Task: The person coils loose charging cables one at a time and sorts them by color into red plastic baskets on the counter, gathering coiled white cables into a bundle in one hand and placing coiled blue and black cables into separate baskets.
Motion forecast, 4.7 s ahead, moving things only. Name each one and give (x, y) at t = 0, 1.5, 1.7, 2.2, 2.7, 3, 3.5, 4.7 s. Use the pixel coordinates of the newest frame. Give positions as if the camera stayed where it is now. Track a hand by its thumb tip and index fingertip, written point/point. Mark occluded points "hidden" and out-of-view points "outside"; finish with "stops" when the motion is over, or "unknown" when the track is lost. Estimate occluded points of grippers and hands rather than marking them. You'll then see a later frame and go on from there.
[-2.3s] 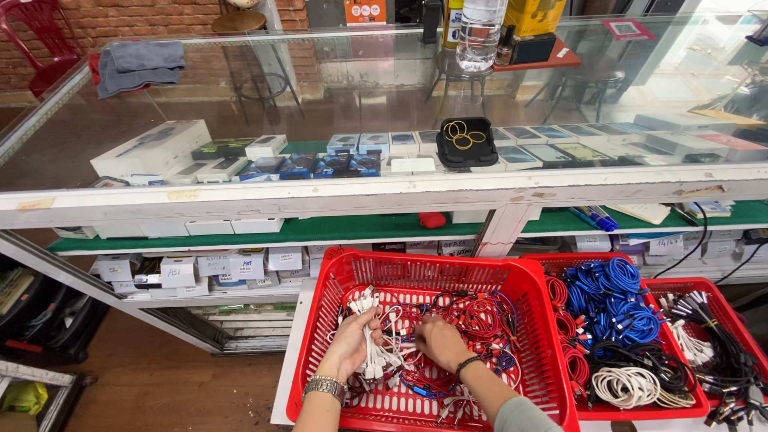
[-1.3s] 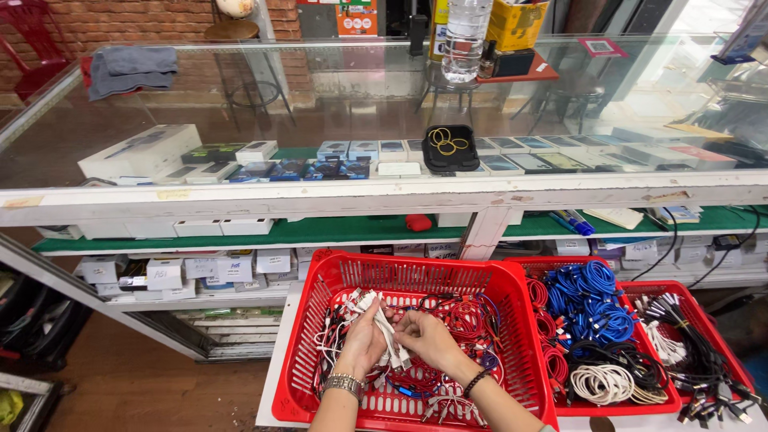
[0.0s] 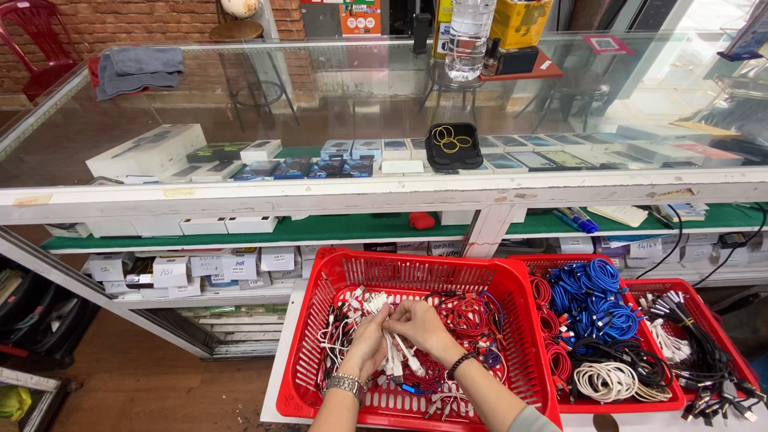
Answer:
bundle of short white cables: (389, 338) (376, 333) (374, 334) (321, 333) (352, 345) (389, 337) (403, 357) (422, 350)
left hand: (387, 298)/(400, 311) (375, 294)/(385, 308) (369, 299)/(378, 310) (313, 293)/(319, 303) (351, 301)/(356, 313) (378, 294)/(396, 312) (405, 317)/(415, 327) (423, 299)/(433, 320)
right hand: (384, 323)/(392, 324) (393, 334)/(388, 330) (385, 340)/(385, 332) (384, 320)/(393, 320) (409, 284)/(413, 283) (402, 331)/(402, 322) (395, 316)/(398, 298) (476, 296)/(475, 287)

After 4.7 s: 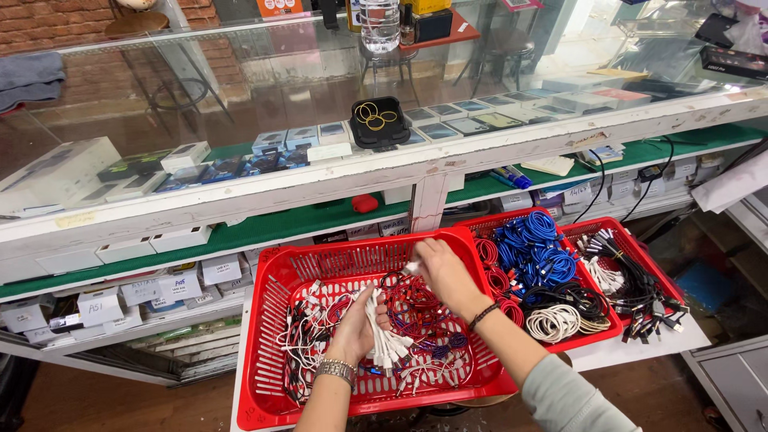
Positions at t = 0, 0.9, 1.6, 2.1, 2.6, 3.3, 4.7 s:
bundle of short white cables: (378, 330) (350, 313) (342, 318) (359, 323) (361, 306) (329, 296) (353, 316)
left hand: (372, 280)/(385, 298) (341, 280)/(349, 284) (333, 288)/(344, 292) (347, 281)/(356, 293) (350, 270)/(360, 275) (333, 283)/(350, 286) (346, 281)/(355, 293)
right hand: (422, 267)/(420, 259) (421, 356)/(425, 348) (413, 295)/(419, 293) (380, 278)/(376, 273) (375, 280)/(363, 278) (351, 314)/(345, 299) (365, 317)/(370, 323)

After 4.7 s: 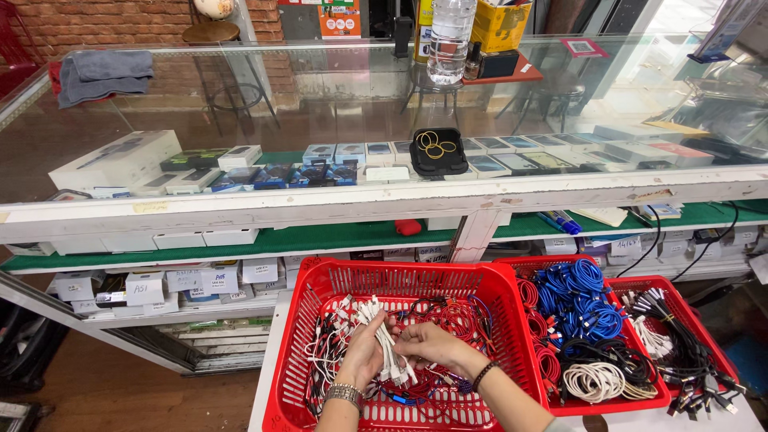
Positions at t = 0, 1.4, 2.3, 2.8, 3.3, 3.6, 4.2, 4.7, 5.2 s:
bundle of short white cables: (385, 342) (387, 365) (439, 368) (451, 386) (432, 379) (417, 358) (402, 328) (431, 331) (462, 354)
left hand: (382, 304)/(390, 318) (404, 324)/(409, 334) (442, 327)/(451, 328) (453, 343)/(459, 348) (452, 353)/(452, 356) (439, 346)/(438, 359) (410, 307)/(416, 320) (433, 307)/(441, 318) (470, 340)/(476, 354)
right hand: (396, 344)/(400, 352) (402, 351)/(406, 346) (437, 334)/(427, 310) (430, 340)/(411, 334) (420, 335)/(424, 332) (414, 325)/(415, 325) (449, 296)/(453, 291) (457, 313)/(452, 321) (497, 308)/(482, 297)

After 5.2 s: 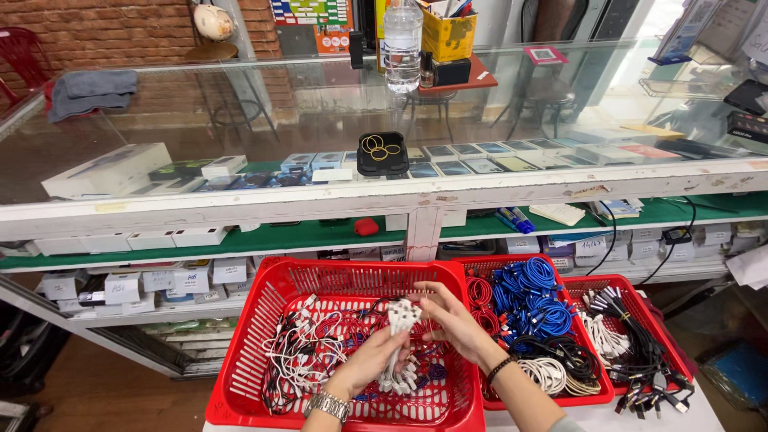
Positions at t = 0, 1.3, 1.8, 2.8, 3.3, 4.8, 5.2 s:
bundle of short white cables: (397, 344) (384, 332) (380, 330) (385, 317) (387, 327) (398, 321) (388, 316)
left hand: (405, 330)/(411, 345) (397, 315)/(403, 331) (391, 323)/(392, 328) (382, 310)/(397, 307) (396, 332)/(398, 336) (386, 329)/(390, 329) (382, 348)/(379, 327)
right hand: (426, 298)/(417, 289) (393, 302)/(393, 295) (396, 308)/(410, 299) (420, 302)/(415, 283) (382, 315)/(388, 287) (382, 309)/(385, 298) (379, 310)/(389, 303)

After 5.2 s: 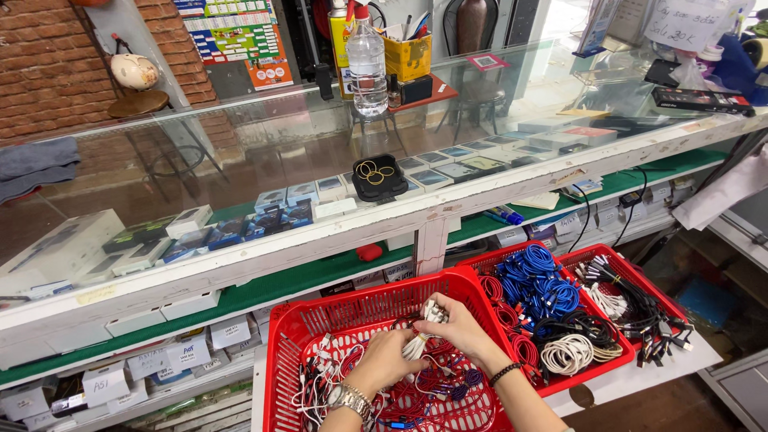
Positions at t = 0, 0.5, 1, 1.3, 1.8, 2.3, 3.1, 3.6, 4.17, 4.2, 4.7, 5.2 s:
bundle of short white cables: (424, 331) (453, 333) (548, 294) (605, 312) (645, 308) (616, 272) (595, 289) stops
small bunch of white cables: hidden hidden hidden hidden hidden hidden hidden hidden (426, 365) (426, 365) (402, 359) (399, 366)
left hand: (428, 364)/(416, 345) (456, 356)/(453, 358) (567, 306)/(566, 313) (632, 320)/(623, 321) (661, 311)/(638, 302) (613, 269)/(593, 262) (550, 275)/(555, 277) (443, 295)/(451, 293) (364, 347)/(376, 342) (363, 348)/(374, 343) (392, 332)/(387, 320) (400, 353)/(413, 365)
right hand: (416, 327)/(422, 318) (456, 306)/(462, 300) (601, 301)/(584, 296) (619, 300)/(600, 299) (660, 295)/(643, 290) (622, 266)/(612, 261) (564, 268)/(558, 262) (465, 300)/(462, 294) (412, 384)/(428, 372) (414, 385)/(428, 372) (408, 367)/(408, 372) (397, 347)/(393, 344)

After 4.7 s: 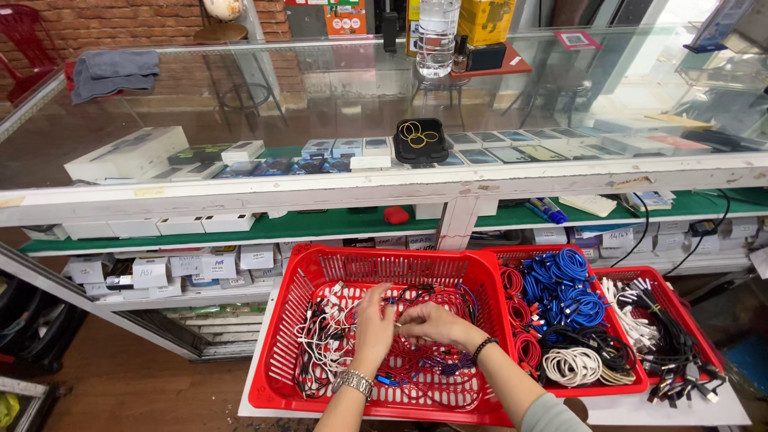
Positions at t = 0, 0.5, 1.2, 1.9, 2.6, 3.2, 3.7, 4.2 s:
small bunch of white cables: (396, 322) (393, 328) (296, 314) (315, 312) (355, 296) (366, 316) (327, 329) (346, 337)
left hand: (393, 294)/(391, 282) (397, 316)/(407, 332) (300, 305)/(308, 299) (317, 297)/(331, 295) (344, 278)/(359, 269) (359, 299)/(376, 298) (326, 306)/(343, 310) (343, 321)/(361, 316)
right hand: (401, 331)/(400, 336) (395, 310)/(393, 306) (377, 322)/(383, 315) (392, 292)/(398, 297) (421, 311)/(414, 313) (366, 299)/(368, 292) (390, 321)/(399, 315) (379, 305)/(383, 308)

